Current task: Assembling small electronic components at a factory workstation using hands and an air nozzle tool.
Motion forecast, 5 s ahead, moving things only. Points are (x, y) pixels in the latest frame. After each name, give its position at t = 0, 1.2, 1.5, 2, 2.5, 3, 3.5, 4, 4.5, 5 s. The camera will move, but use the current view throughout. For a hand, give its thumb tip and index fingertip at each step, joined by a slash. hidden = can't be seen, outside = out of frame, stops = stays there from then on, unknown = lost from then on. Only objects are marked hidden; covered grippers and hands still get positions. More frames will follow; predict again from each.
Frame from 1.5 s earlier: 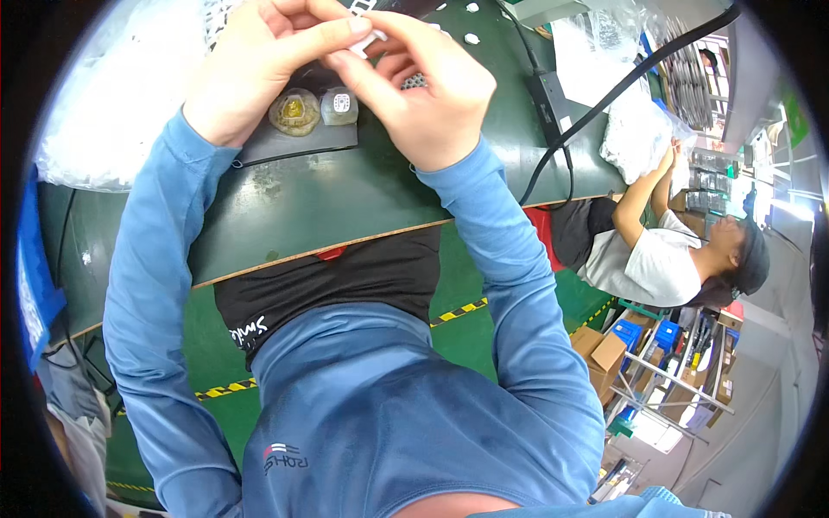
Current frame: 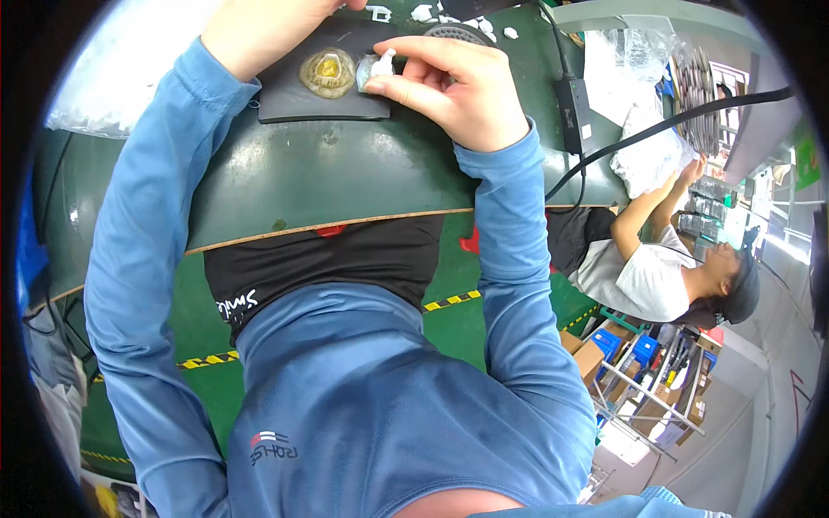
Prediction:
white plastic H-shaped bracket: (383, 63) (315, 173) (322, 155) (463, 28) (419, 46) (381, 65) (373, 66) stops
black electric screwdriver: (486, 5) (486, 5) (486, 5) hidden hidden hidden hidden hidden (605, 41) (590, 39)
left hand: outside outside outside (452, 32)/(453, 41) (448, 77)/(441, 83) outside outside (362, 4)/(350, 1) (363, 11)/(352, 4) (363, 16)/(352, 6)
right hand: (367, 92)/(378, 54) (334, 202)/(326, 154) (322, 177)/(318, 131) (432, 35)/(471, 22) (399, 97)/(402, 39) (369, 90)/(369, 52) outside unknown

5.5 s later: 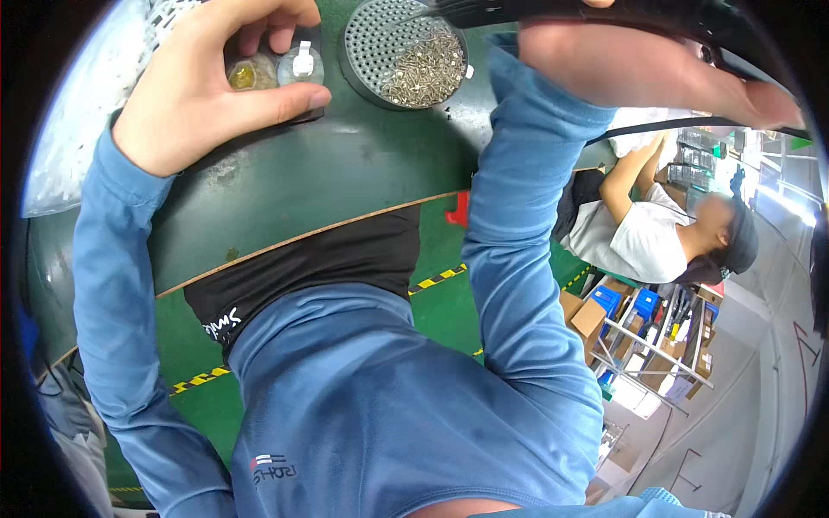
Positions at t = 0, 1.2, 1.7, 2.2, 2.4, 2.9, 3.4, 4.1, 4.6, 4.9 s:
white plastic H-shaped bracket: (303, 60) (297, 67) (300, 62) (302, 59) (306, 58) (309, 59) (313, 62) (321, 60) (322, 62) (314, 64)
black electric screwdriver: (609, 13) outside outside outside outside outside outside outside outside outside
left hand: (279, 95)/(299, 25) (301, 75)/(314, 36) (299, 79)/(303, 41) (290, 80)/(284, 48) (293, 79)/(285, 48) (296, 77)/(288, 47) (315, 82)/(299, 48) (319, 77)/(301, 46) (318, 80)/(300, 49) (312, 79)/(301, 46)

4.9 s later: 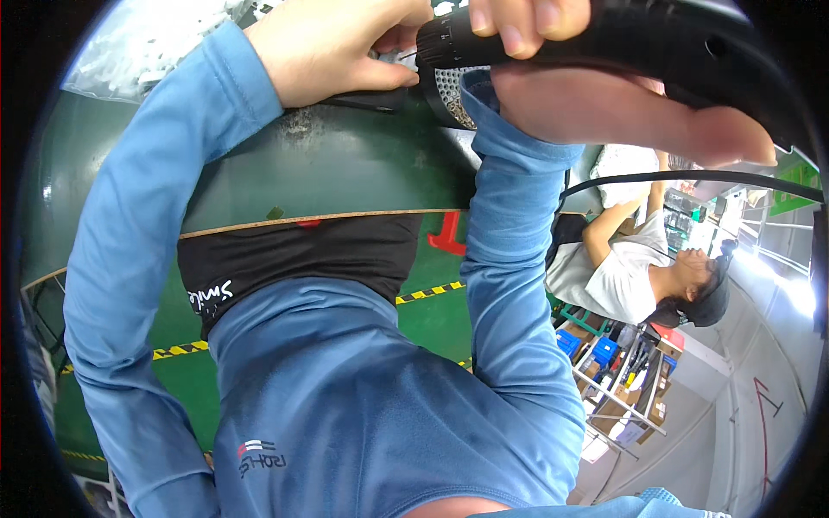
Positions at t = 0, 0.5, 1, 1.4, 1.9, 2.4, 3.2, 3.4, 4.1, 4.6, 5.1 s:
white plastic H-shaped bracket: (405, 58) (408, 57) (410, 56) (403, 55) (414, 35) hidden hidden hidden hidden hidden hidden
black electric screwdriver: (615, 34) (604, 25) (609, 35) (599, 29) hidden hidden (550, 49) stops
small white plastic cap: (519, 108) (519, 108) (519, 108) (519, 108) (519, 108) (519, 108) (516, 106) (533, 114) (470, 78) (404, 50) (402, 52)
left hand: (402, 70)/(402, 37) (410, 67)/(437, 30) (411, 68)/(434, 36) (410, 69)/(446, 28) (399, 37)/(401, 9) outside outside outside outside outside outside
right hand: (726, 164)/outside (747, 176)/outside (721, 180)/outside unknown

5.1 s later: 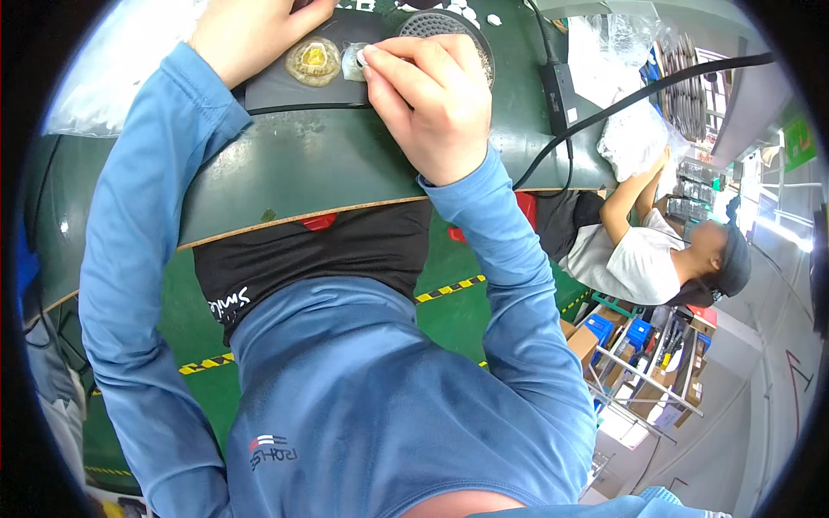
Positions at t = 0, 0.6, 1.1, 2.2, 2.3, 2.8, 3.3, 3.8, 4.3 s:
clear bag of white plastic parts: (119, 67) (119, 67) (119, 67) (119, 67) (119, 67) (132, 27) (123, 38) (123, 40) hidden
left hand: outside outside (420, 227)/(460, 196) (419, 190)/(437, 174) (358, 90)/(370, 92) unknown
right hand: (373, 76)/(370, 56) (369, 40)/(382, 38) (709, 57)/(595, 40) (440, 66)/(442, 64) (438, 62)/(441, 60) (430, 73)/(435, 67) stops

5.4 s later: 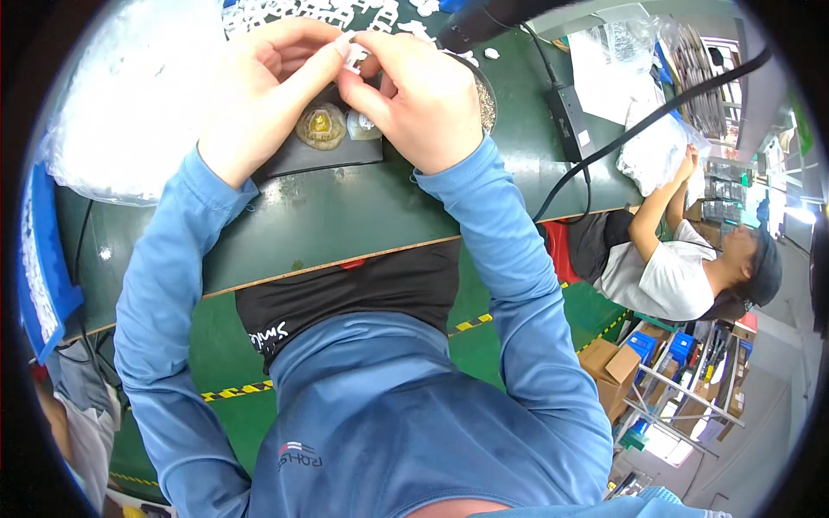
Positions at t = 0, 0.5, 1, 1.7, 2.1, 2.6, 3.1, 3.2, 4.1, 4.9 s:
black electric screwdriver: (495, 18) (495, 18) (495, 18) (495, 18) hidden hidden hidden hidden (562, 46) (474, 81)
white plastic H-shaped bracket: (354, 57) (357, 62) (361, 68) (375, 109) (379, 109) (374, 109) (364, 114) stops
left hand: (344, 52)/(347, 39) (315, 39)/(320, 31) (339, 62)/(358, 73) (336, 78)/(332, 65) (340, 81)/(336, 66) (338, 76)/(334, 65) (345, 76)/(341, 63) (320, 78)/(320, 64) (326, 77)/(331, 62) (351, 134)/(361, 87)
right hand: (343, 74)/(354, 39) (339, 81)/(369, 34) (338, 94)/(357, 45) (373, 132)/(369, 99) (372, 128)/(376, 97) (369, 135)/(369, 99) (614, 1)/outside unknown

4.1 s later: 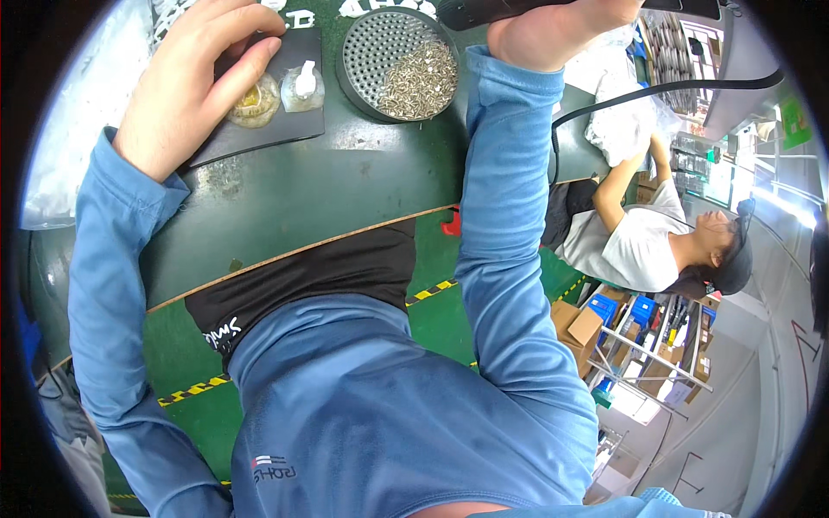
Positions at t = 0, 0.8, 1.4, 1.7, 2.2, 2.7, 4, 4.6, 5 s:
black electric screwdriver: (544, 5) (439, 32) (357, 58) (346, 60) (334, 59) (462, 21) (459, 19) (648, 8) outside
white plastic H-shaped bracket: (306, 80) (306, 80) (297, 82) (294, 86) (293, 84) (286, 85) (293, 81) (312, 82) (310, 77)
left hand: (259, 42)/(266, 24) (287, 105)/(299, 50) (298, 102)/(299, 60) (301, 101)/(317, 54) (285, 98)/(290, 60) (271, 106)/(265, 71) (284, 100)/(283, 61) (315, 99)/(311, 59) (313, 96)/(313, 56)

